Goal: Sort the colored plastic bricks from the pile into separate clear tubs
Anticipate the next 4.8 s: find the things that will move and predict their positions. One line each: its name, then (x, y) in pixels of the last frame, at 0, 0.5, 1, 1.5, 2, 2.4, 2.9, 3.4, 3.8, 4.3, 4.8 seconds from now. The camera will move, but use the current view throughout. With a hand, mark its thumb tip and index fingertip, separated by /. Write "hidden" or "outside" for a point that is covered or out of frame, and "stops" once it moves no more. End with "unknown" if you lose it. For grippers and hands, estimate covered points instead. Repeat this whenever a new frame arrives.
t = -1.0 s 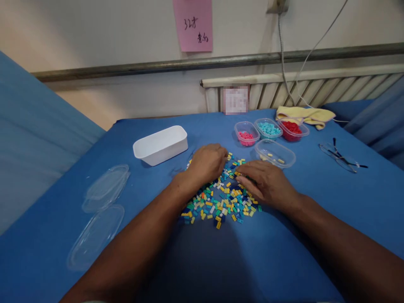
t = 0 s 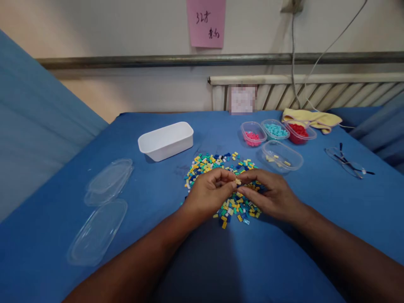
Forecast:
small cream plastic brick: (238, 182) (270, 157) hidden hidden hidden hidden hidden hidden hidden hidden hidden
left hand: (239, 185)/(236, 183) (209, 161)/(209, 160) (212, 171)/(215, 171) (231, 195)/(235, 177) (218, 178)/(221, 165) (204, 165)/(211, 159) (199, 161)/(205, 156) (199, 164)/(202, 160) (196, 162)/(202, 158) (200, 173)/(199, 175) (184, 217)/(185, 219)
right hand: (240, 190)/(237, 182) (275, 158)/(274, 153) (286, 151)/(283, 148) (252, 182)/(241, 173) (242, 198)/(233, 191) (228, 186)/(227, 187) (237, 185)/(237, 187) (253, 183)/(246, 180) (244, 217)/(232, 221) (249, 187)/(244, 179) (250, 184)/(245, 177)

